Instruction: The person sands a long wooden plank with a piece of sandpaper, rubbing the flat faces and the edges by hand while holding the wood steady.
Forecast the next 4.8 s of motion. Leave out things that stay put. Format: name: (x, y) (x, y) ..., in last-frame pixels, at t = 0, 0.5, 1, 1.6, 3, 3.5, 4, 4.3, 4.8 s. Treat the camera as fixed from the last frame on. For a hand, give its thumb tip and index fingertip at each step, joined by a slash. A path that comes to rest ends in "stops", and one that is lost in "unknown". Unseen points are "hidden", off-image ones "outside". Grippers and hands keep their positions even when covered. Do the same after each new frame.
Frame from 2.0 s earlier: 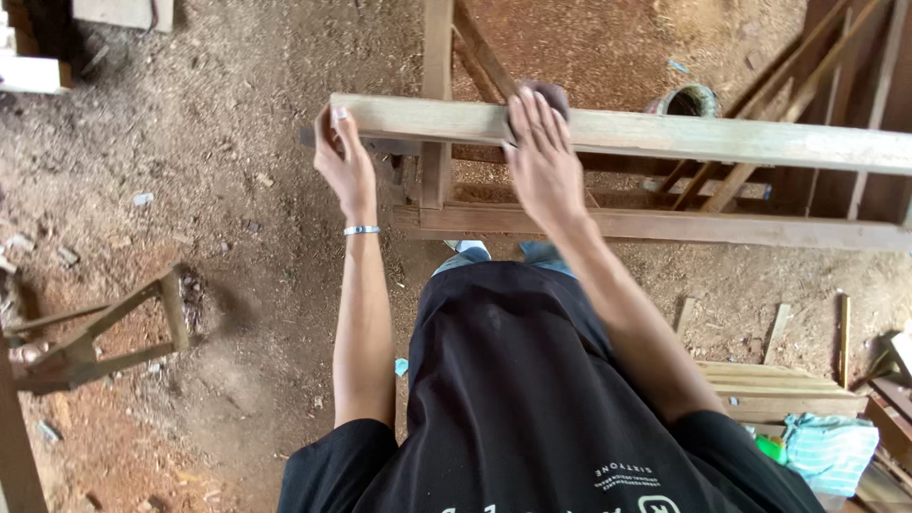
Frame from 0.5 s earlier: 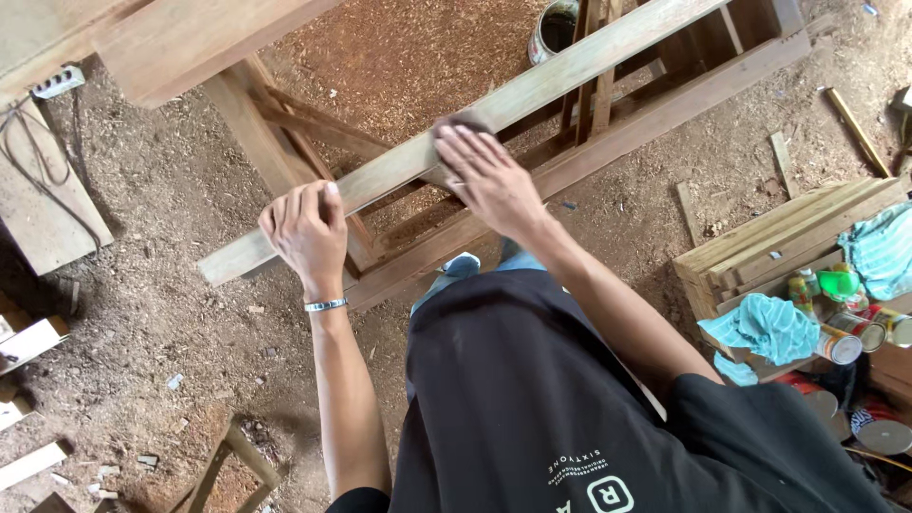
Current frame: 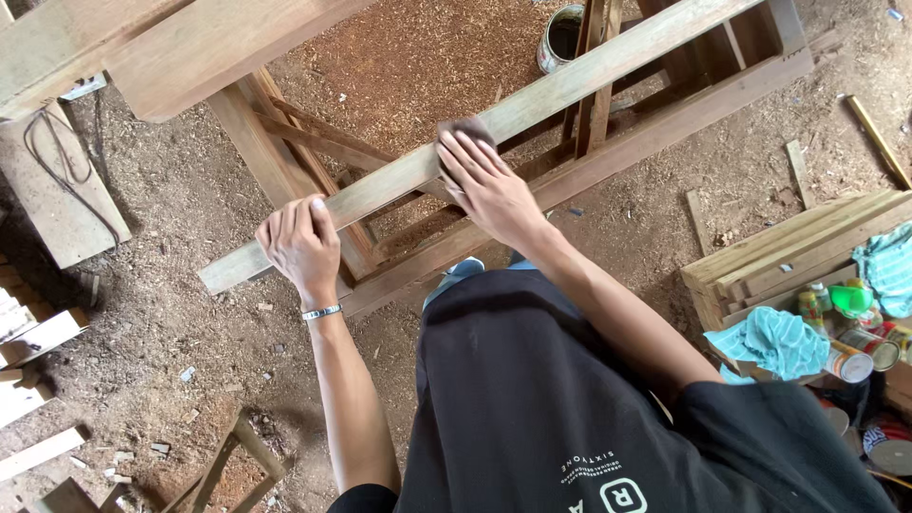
brown sandpaper piece: (466, 138) (494, 125) (538, 97) (598, 67) (669, 26) (638, 56) (668, 42) outside outside
long pale wooden plank: (542, 97) (561, 98) (569, 100) (578, 85) (570, 71) (551, 93) (541, 115) (554, 116) (559, 111)
left hand: (314, 199)/(322, 203) (310, 203)/(319, 207) (308, 204)/(318, 208) (296, 200)/(313, 210) (540, 116)/(498, 82) (532, 128)/(502, 87) (533, 144)/(498, 106) (593, 128)/(544, 75) (664, 92)/(614, 63)
right hand: (446, 187)/(438, 146) (474, 171)/(467, 129) (510, 132)/(513, 96) (567, 109)/(578, 65) (652, 58)/(651, 28) (631, 100)/(627, 60) (645, 83)/(652, 45) (791, 18)/outside outside

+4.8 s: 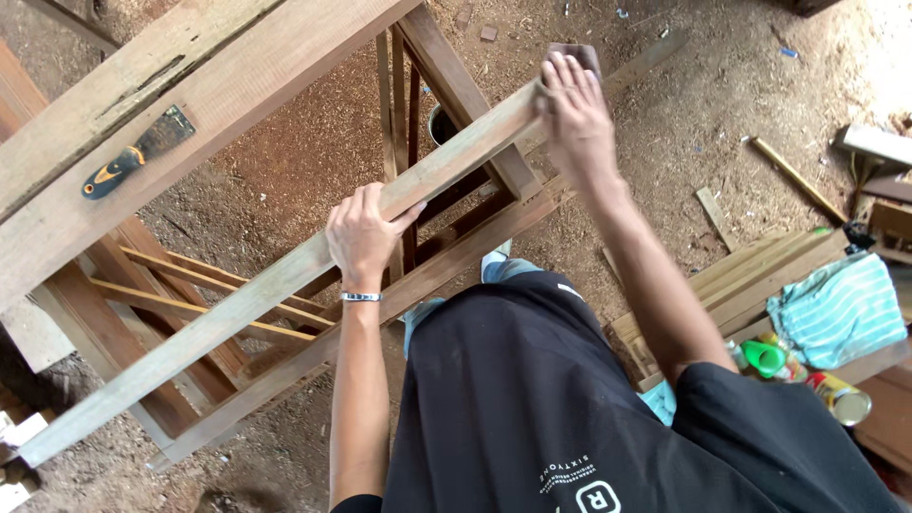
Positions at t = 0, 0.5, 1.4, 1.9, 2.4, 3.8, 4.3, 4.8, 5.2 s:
brown sandpaper piece: (573, 66) (576, 48) (568, 80) (581, 73) (583, 62) (584, 63) (574, 74) (539, 107) (517, 119)
long pale wooden plank: (335, 242) (341, 240) (341, 244) (334, 248) (331, 248) (329, 257) stops
left hand: (425, 207)/(380, 190) (427, 202)/(381, 189) (429, 208)/(381, 192) (428, 205)/(383, 192) (426, 206)/(379, 196) (425, 215)/(375, 207) stops
right hand: (554, 100)/(548, 63) (552, 76)/(554, 44) (558, 112)/(558, 94) (561, 106)/(564, 69) (558, 93)/(566, 59) (557, 88)/(571, 56) (539, 99)/(556, 65) (508, 144)/(515, 104) (495, 161)/(495, 117)

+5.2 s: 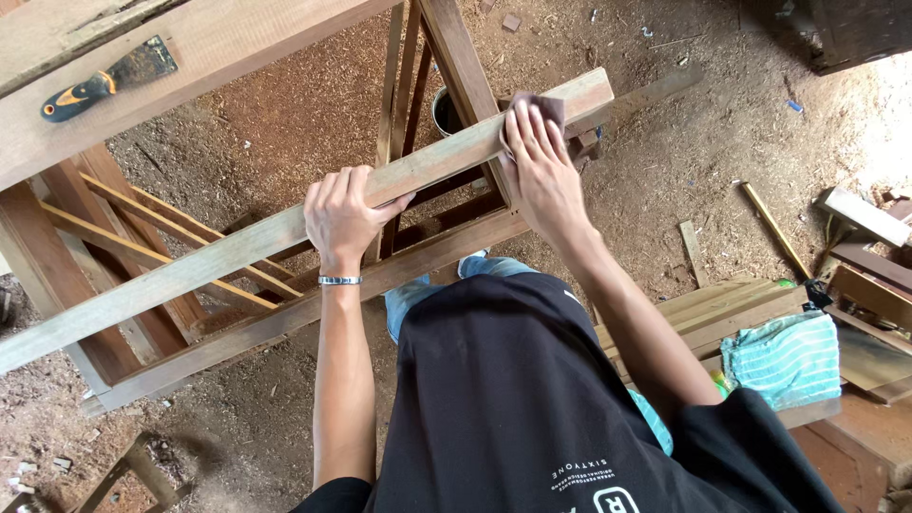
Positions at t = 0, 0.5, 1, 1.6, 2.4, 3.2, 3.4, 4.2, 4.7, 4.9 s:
brown sandpaper piece: (536, 115) (550, 116) (544, 120) (573, 91) (455, 144) (479, 118) (420, 156) (434, 152) (414, 166) (459, 144)
long pale wooden plank: (305, 221) (302, 218) (297, 226) (301, 220) (288, 227) (309, 212) (304, 211) (282, 228) (275, 231) (270, 234)
left hand: (417, 197)/(366, 174) (413, 195)/(364, 173) (412, 195)/(364, 176) (413, 193)/(365, 179) (409, 200)/(364, 170) (408, 189)/(366, 163) (389, 177)/(368, 157) (414, 202)/(367, 180) (390, 198)/(360, 177) (401, 208)/(355, 180)
right hand: (504, 155)/(513, 109) (536, 152)/(532, 114) (542, 143)/(522, 121) (550, 121)/(545, 91) (444, 186)/(440, 144) (448, 163)/(453, 115) (401, 208)/(393, 163) (414, 192)/(411, 151) (403, 213)/(395, 172) (450, 185)/(445, 145)

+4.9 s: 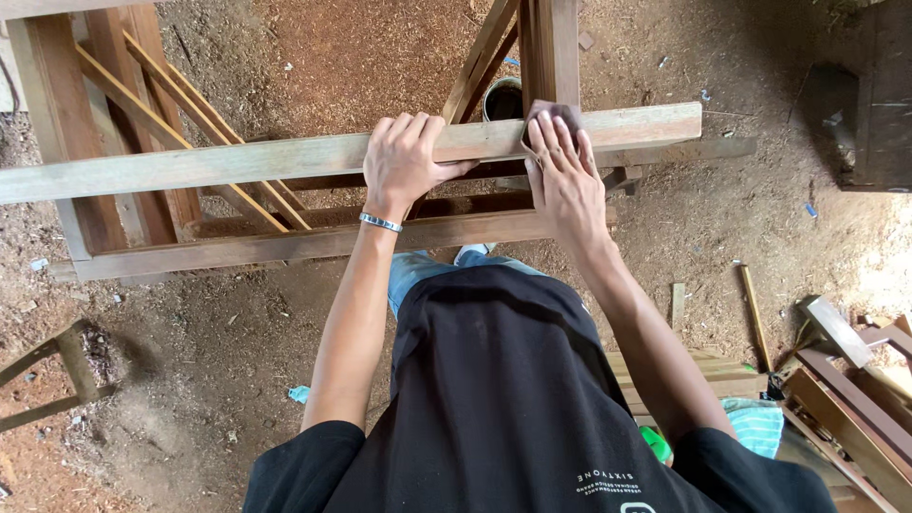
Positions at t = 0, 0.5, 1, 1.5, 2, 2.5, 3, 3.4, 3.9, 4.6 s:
brown sandpaper piece: (554, 123) (534, 113) (508, 121) (497, 137) (527, 135) (538, 118) (529, 116) (550, 116) (583, 131) (638, 114)
left hand: (471, 169)/(438, 127) (467, 166)/(434, 127) (451, 152)/(440, 127) (452, 163)/(439, 127) (467, 174)/(431, 128) (467, 171)/(429, 129) (463, 170)/(427, 128) (464, 173)/(426, 131) (467, 168)/(422, 138) (466, 172)/(420, 137)
right hand: (532, 160)/(539, 121) (502, 151)/(517, 111) (473, 155)/(486, 113) (470, 182)/(477, 139) (510, 177)/(510, 138) (510, 155)/(521, 113) (503, 150)/(513, 110) (520, 146)/(532, 108) (561, 164)/(568, 130) (607, 136)/(625, 102)

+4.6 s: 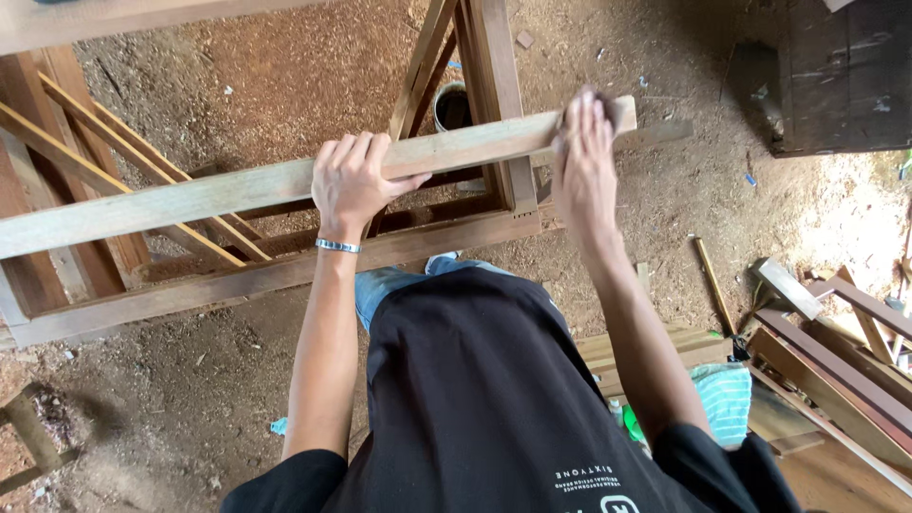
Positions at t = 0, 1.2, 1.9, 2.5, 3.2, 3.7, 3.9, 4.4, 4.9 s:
brown sandpaper piece: (593, 113) (589, 106) (629, 94) (581, 122) (489, 131) (445, 156) (462, 136) (425, 156) (353, 185)
long pale wooden plank: (291, 181) (291, 181) (297, 176) (288, 183) (285, 183) (281, 188) (278, 187) (271, 195) (250, 206)
left hand: (432, 180)/(382, 148) (431, 175)/(383, 146) (431, 174)/(385, 147) (432, 178)/(386, 145) (425, 188)/(385, 148) (411, 180)/(382, 148) (418, 186)/(376, 150) (374, 176)/(364, 135) (263, 230)/(189, 185)
right hand: (566, 135)/(580, 101) (560, 127)/(576, 95) (608, 102)/(631, 77) (562, 158)/(566, 124) (467, 171)/(475, 130) (428, 203)/(426, 162) (438, 173)/(443, 132) (403, 196)/(404, 153) (338, 234)/(334, 191)

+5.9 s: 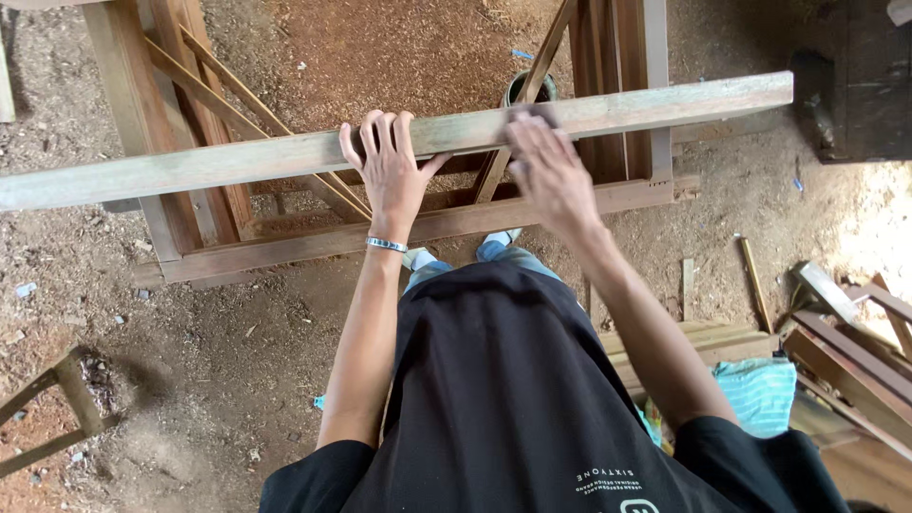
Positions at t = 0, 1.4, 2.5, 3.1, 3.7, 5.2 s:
brown sandpaper piece: (530, 123) (610, 98) (745, 58) (698, 80) (480, 106) (523, 142)
long pale wooden plank: (388, 143) (404, 134) (446, 126) (428, 137) (436, 134) (499, 123)
left hand: (450, 157)/(407, 116) (448, 146)/(402, 109) (459, 143)/(416, 109) (457, 152)/(413, 115) (447, 153)/(410, 107) (529, 167)/(510, 123)
right hand: (519, 165)/(522, 125) (591, 122)/(597, 94) (718, 78)/(729, 56) (668, 92)/(689, 63) (463, 140)/(454, 104) (520, 145)/(525, 136)

